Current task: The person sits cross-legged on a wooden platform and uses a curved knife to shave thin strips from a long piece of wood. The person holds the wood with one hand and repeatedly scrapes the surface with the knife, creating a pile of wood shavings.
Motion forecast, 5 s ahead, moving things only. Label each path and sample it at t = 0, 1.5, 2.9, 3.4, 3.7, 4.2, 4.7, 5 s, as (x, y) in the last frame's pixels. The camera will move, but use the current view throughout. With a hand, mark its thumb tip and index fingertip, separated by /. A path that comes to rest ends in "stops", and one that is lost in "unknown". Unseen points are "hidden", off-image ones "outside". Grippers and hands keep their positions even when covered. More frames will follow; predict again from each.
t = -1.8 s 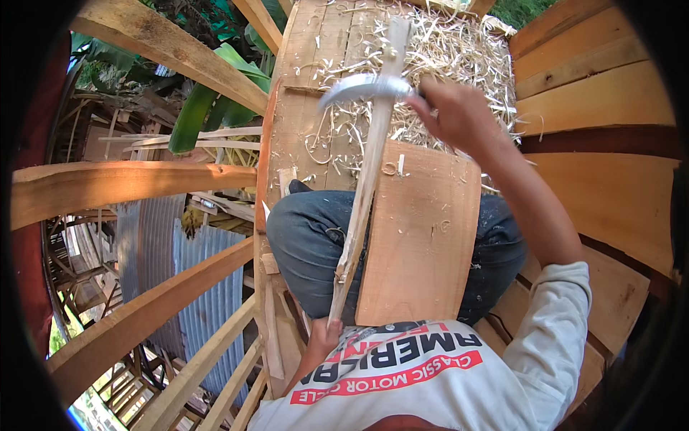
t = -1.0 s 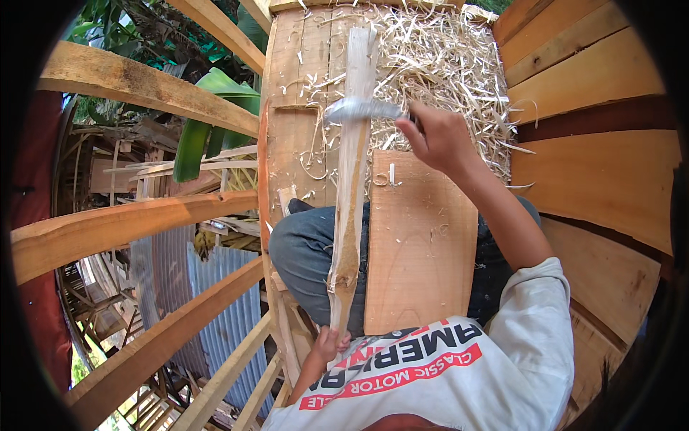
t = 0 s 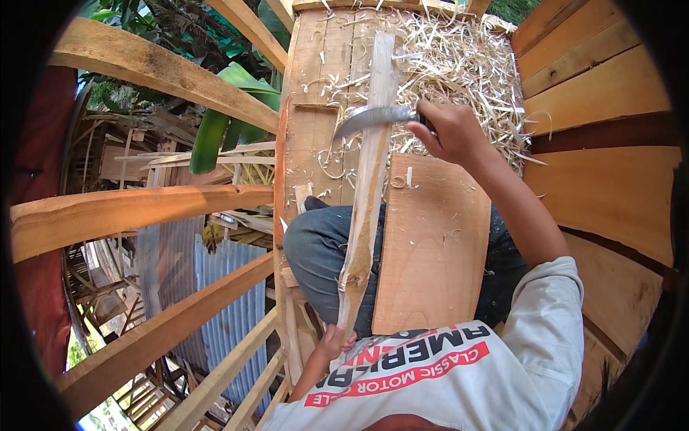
curved knife with dark handle: (391, 114) (409, 54) (490, 99) (462, 105) (457, 118) (438, 145) (385, 227) (391, 213)
long pale wooden stick: (369, 185) (360, 187) (376, 187) (364, 200) (366, 186) (385, 194) (369, 199) (375, 197)
left hand: (339, 323)/(350, 342) (336, 320)/(346, 340) (341, 309)/(355, 334) (339, 316)/(349, 339) (346, 316)/(344, 333) (355, 314)/(347, 325) (359, 319)/(358, 330) (364, 316)/(362, 327)
right hand: (408, 122)/(429, 122) (425, 71)/(437, 102) (493, 122)/(489, 142) (472, 132)/(471, 144) (468, 137)/(473, 151) (447, 163)/(466, 170) (401, 238)/(431, 227) (400, 223)/(434, 207)

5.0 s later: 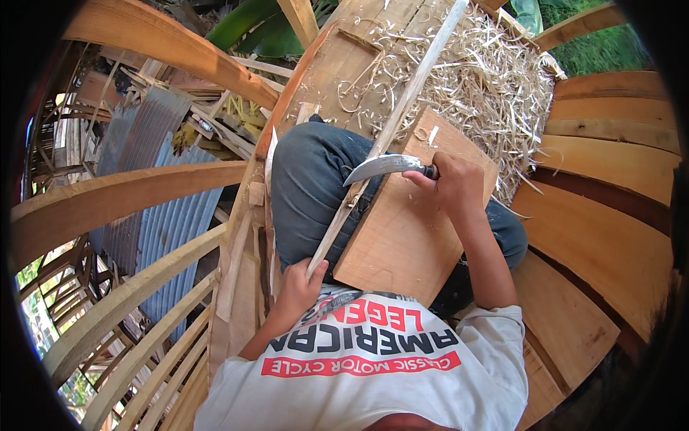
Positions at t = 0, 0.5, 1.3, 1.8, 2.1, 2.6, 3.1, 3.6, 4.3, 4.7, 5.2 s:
curved knife with dark handle: (398, 163) (420, 117) (403, 190) (391, 169) (396, 152) (472, 48) (494, 106) (459, 39) (525, 123) (437, 171) (450, 140)
long pale wooden stick: (382, 144) (384, 144) (392, 148) (380, 132) (385, 132) (395, 132) (401, 128) (390, 120) (413, 136) (410, 151) (406, 152)
left hand: (326, 261)/(316, 273) (327, 259)/(319, 274) (326, 264)/(316, 274) (322, 259)/(316, 272) (324, 257)/(318, 271) (329, 257)/(321, 273) (330, 260)/(318, 273) (326, 258)/(316, 271) (325, 272)/(313, 277) (320, 275)/(302, 267) (324, 273)/(302, 269)
right hand: (405, 175)/(441, 176) (422, 130)/(462, 138) (411, 201)/(442, 206) (397, 182)/(438, 180) (400, 161)/(443, 156) (472, 61)/(487, 93) (491, 118)/(490, 148) (466, 54)/(490, 86) (518, 131)/(510, 160) (445, 183)/(465, 198) (453, 152)/(480, 169)

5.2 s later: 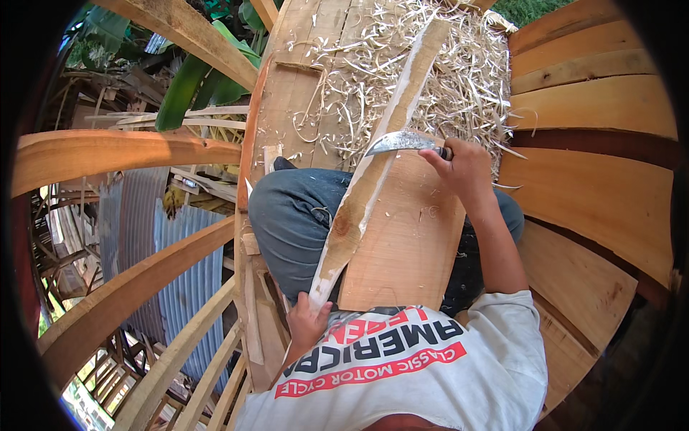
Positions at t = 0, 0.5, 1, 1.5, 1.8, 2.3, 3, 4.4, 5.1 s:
curved knife with dark handle: (411, 141) (418, 104) (431, 51) (508, 48) (426, 108) (424, 67) (495, 28) (485, 99) (413, 151)
long pale wooden stick: (376, 163) (372, 158) (372, 158) (395, 156) (379, 155) (370, 150) (389, 153) (367, 149) (352, 162)
right hand: (417, 153)/(451, 160) (420, 115)/(460, 123) (432, 62)/(466, 83) (507, 62)/(513, 98) (433, 121)/(468, 135) (426, 79)/(466, 93) (497, 44)/(512, 81) (484, 118)/(484, 144) (421, 167)/(438, 170)

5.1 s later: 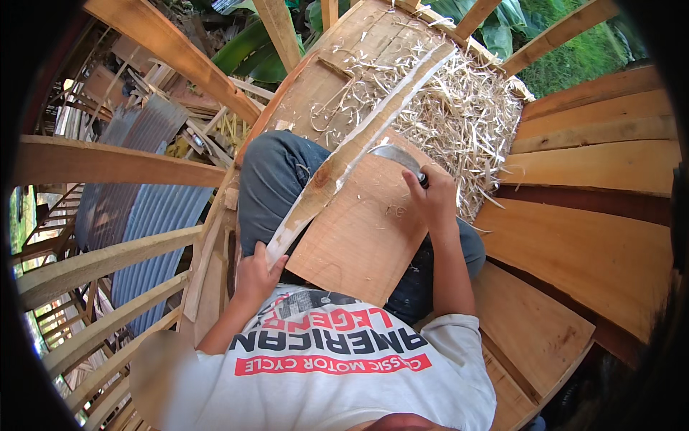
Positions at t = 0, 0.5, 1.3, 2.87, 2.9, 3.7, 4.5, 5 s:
curved knife with dark handle: (403, 157) (371, 169) (422, 161) (382, 163) (389, 156) (488, 107) (410, 109) (420, 143)
long pale wooden stick: (349, 153) (354, 152) (372, 161) (357, 168) (359, 167) (388, 160) (357, 158) (380, 167)
left hand: (286, 256)/(265, 254) (292, 259)/(275, 257) (294, 264)/(277, 255) (297, 264)/(278, 261) (297, 264)/(278, 262) (295, 270)/(278, 258) (292, 266)/(278, 259) (288, 273)/(274, 260)
right hand: (404, 171)/(420, 182) (374, 179)/(410, 185) (421, 172)/(441, 184) (386, 171)/(429, 177) (388, 167)/(431, 175) (482, 119)/(489, 155) (406, 115)/(443, 140) (417, 146)/(443, 170)

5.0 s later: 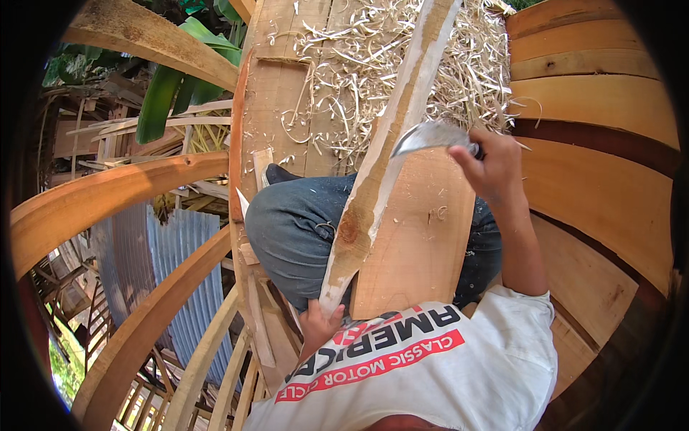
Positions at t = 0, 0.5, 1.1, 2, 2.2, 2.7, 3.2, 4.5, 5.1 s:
curved knife with dark handle: (439, 135) (424, 82) (535, 15) (495, 28) (482, 97) (488, 113) (476, 114) (437, 73) (409, 178)
long pale wooden stick: (385, 152) (372, 148) (382, 139) (383, 132) (380, 136) (365, 148) (359, 149) (370, 156) (382, 149)
left hand: (344, 306)/(323, 297) (345, 302)/(326, 303) (344, 296)/(324, 293) (344, 300)/(323, 300) (343, 301)/(322, 299) (316, 300)/(316, 310) (312, 300)/(313, 313) (323, 291)/(333, 306) (321, 299)/(330, 307)
right hand: (442, 148)/(472, 154) (423, 96)/(469, 103) (525, 9)/(524, 45) (502, 54)/(506, 67) (480, 115)/(483, 131) (475, 128)/(475, 141) (472, 137)/(468, 147) (444, 96)/(467, 115) (422, 196)/(438, 197)

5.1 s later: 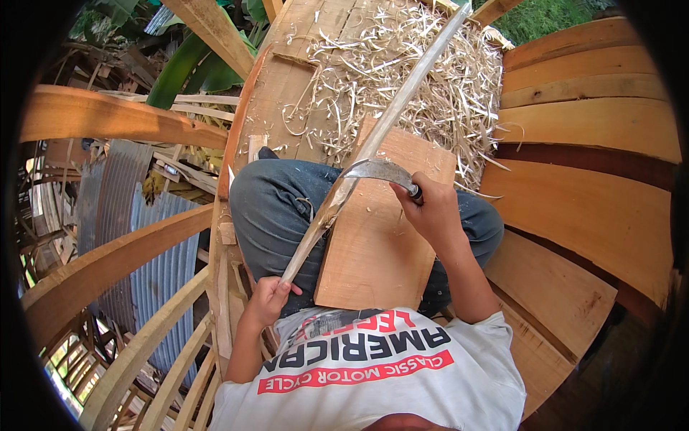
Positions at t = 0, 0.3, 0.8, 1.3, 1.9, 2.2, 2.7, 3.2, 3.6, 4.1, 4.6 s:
curved knife with dark handle: (388, 171) (375, 150) (385, 111) (460, 77) (378, 118) (380, 102) (472, 67) (404, 65) (422, 33) (449, 73) (380, 109)
long pale wooden stick: (367, 149) (358, 140) (346, 144) (359, 147) (345, 149) (342, 144) (353, 143) (348, 144) (346, 148) (348, 143) (338, 143)
right hand: (397, 189)/(412, 192) (406, 149)/(418, 162) (416, 123)/(422, 124) (468, 103)/(473, 111) (409, 127)/(417, 129) (407, 114)/(416, 116) (470, 92)/(474, 102) (428, 88)/(438, 91) (443, 60)/(452, 64) (447, 91)/(449, 105) (408, 121)/(411, 121)

